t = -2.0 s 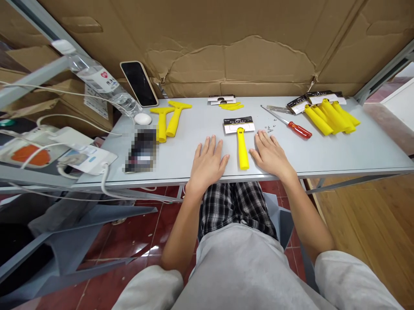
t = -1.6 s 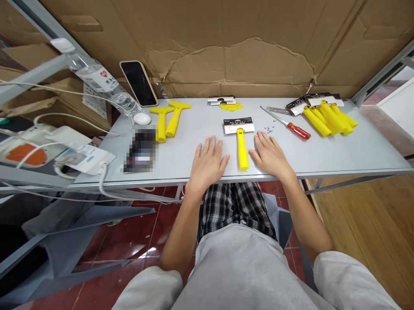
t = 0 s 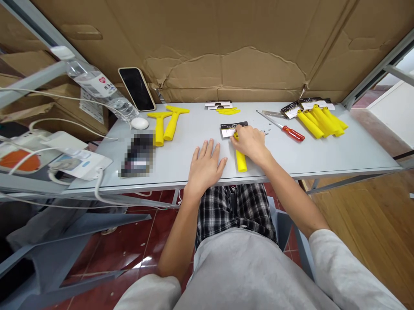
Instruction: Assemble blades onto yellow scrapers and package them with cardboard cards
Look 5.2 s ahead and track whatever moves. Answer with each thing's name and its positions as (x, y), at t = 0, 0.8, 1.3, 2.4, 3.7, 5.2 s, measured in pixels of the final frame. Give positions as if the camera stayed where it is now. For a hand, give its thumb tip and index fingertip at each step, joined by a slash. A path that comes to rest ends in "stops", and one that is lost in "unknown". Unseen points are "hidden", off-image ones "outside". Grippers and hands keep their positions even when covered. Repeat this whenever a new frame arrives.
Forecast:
yellow scraper with cardboard card: (239, 146) (288, 165) (343, 108) hidden (332, 114) (332, 114)
yellow scraper handle: (159, 128) (159, 128) (159, 128) (159, 128) (166, 122) (230, 148)
left hand: (224, 158)/(219, 144) (224, 158)/(218, 145) (223, 158)/(218, 145) (223, 158)/(217, 145) (193, 126)/(191, 123) (230, 143)/(232, 138)
right hand: (235, 135)/(238, 134) (281, 161)/(275, 154) (334, 100)/(337, 95) unknown

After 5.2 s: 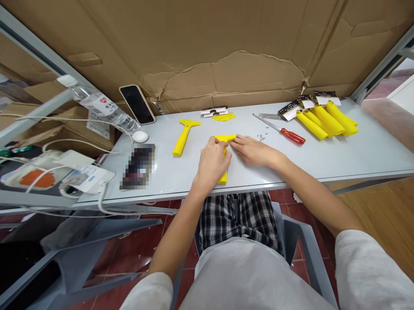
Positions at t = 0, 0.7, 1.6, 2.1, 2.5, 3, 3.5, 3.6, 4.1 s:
yellow scraper handle: (224, 156) (236, 162) stops
left hand: (225, 151)/(228, 146) (240, 151)/(240, 149) (220, 163)/(218, 150) unknown
right hand: (237, 153)/(229, 148) (248, 165)/(243, 158) (242, 170)/(244, 152) (241, 170)/(243, 152) (244, 169)/(244, 154) (258, 151)/(251, 150) (257, 119)/(257, 119) (260, 118)/(260, 118) (276, 118)/(274, 112)

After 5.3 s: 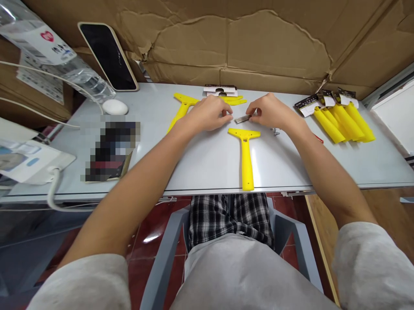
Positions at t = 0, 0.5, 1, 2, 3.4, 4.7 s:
thin metal blade: (245, 118) (248, 117) (247, 113) (246, 123) (243, 119) (243, 129)
left hand: (230, 118)/(232, 117) (238, 121)/(234, 120) (236, 115)/(230, 116) (240, 127)/(235, 120) (237, 114)/(234, 108) (235, 132)/(237, 126)
right hand: (246, 119)/(246, 116) (259, 115)/(256, 112) (258, 115)/(253, 110) (257, 129)/(259, 125) (255, 130)/(254, 118) (259, 136)/(254, 134)

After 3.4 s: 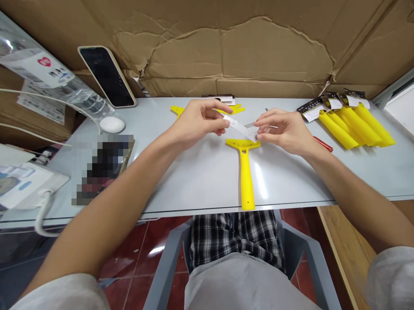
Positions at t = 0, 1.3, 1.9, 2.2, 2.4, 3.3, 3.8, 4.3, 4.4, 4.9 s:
thin metal blade: (241, 129) (242, 139) (241, 141) (241, 141) (242, 140) (243, 135) stops
left hand: (234, 124)/(231, 118) (234, 143)/(236, 135) (230, 143)/(234, 140) (232, 146)/(234, 142) (232, 145)/(233, 144) (232, 139)/(233, 141) (229, 140)/(233, 138) (228, 139)/(233, 136) (228, 139)/(233, 135) (215, 158)/(217, 143)
right hand: (253, 141)/(252, 127) (259, 146)/(255, 143) (256, 147)/(251, 145) (256, 147)/(250, 145) (256, 146)/(250, 145) (256, 142)/(251, 140) (257, 143)/(252, 141) (258, 141)/(252, 139) (258, 140)/(252, 138) (268, 147)/(260, 132)

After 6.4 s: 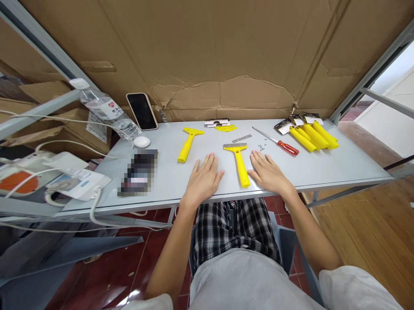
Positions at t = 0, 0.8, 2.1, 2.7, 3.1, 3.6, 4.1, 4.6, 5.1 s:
yellow plastic clamp plate: (226, 128) (226, 128) (232, 134) (233, 130) (227, 127) (228, 129) (232, 133) (233, 135) (234, 137)
left hand: (221, 171)/(217, 158) (222, 171)/(216, 158) (221, 171)/(217, 159) (229, 138)/(231, 130) (233, 131)/(228, 127) (228, 129)/(222, 125) (225, 133)/(221, 129) (226, 134)/(221, 131) (226, 142)/(225, 136)
right hand: (248, 171)/(249, 156) (246, 129)/(242, 127) (238, 129)/(238, 128) (233, 127)/(236, 127) (234, 129)/(235, 126) (234, 133)/(237, 130) (238, 134)/(241, 131) (238, 140)/(241, 135) (241, 140)/(243, 136)

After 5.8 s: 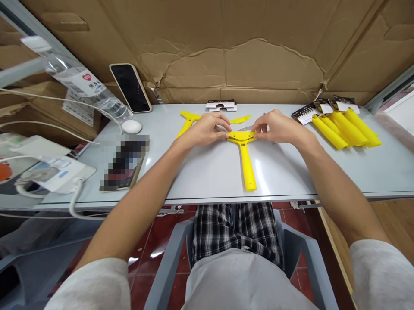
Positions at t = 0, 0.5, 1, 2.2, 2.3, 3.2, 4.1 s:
left hand: (229, 136)/(231, 133) (229, 137)/(231, 135) (230, 140)/(232, 137) (231, 140)/(232, 137) (230, 140)/(232, 138) (230, 140)/(233, 136) (226, 149)/(225, 140)
right hand: (254, 136)/(252, 134) (257, 136)/(254, 137) (258, 131)/(252, 133) (252, 142)/(250, 141) (253, 141)/(250, 141) (252, 139)/(247, 138) (263, 141)/(259, 127)

